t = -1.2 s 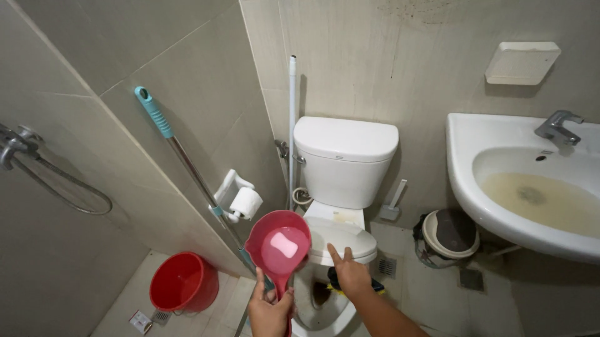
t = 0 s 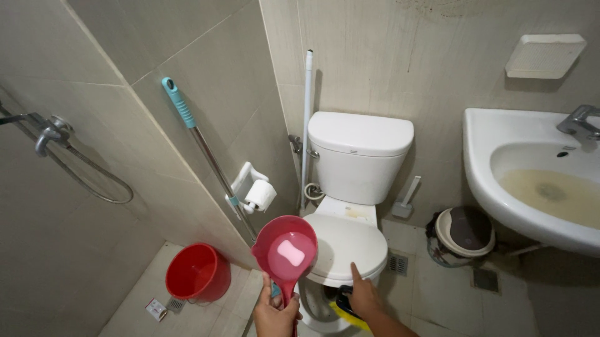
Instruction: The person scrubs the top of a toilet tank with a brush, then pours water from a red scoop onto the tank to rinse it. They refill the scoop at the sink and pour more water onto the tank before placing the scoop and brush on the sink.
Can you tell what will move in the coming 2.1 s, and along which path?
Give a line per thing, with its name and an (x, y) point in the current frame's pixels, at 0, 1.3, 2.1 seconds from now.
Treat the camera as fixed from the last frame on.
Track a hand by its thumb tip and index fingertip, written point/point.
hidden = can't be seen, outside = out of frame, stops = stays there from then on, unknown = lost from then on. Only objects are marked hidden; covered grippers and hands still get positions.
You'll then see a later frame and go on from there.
red plastic water scoop: (286, 251) (280, 266) (275, 273)
black scrub brush with yellow bristles: (350, 308) (347, 319) outside
white toilet lid: (343, 245) (338, 263) (338, 263)
left hand: (297, 295)/(265, 275) (282, 312)/(258, 280) (271, 322)/(252, 284)
right hand: (351, 293)/(354, 262) (356, 302)/(350, 303) (324, 328)/(335, 313)

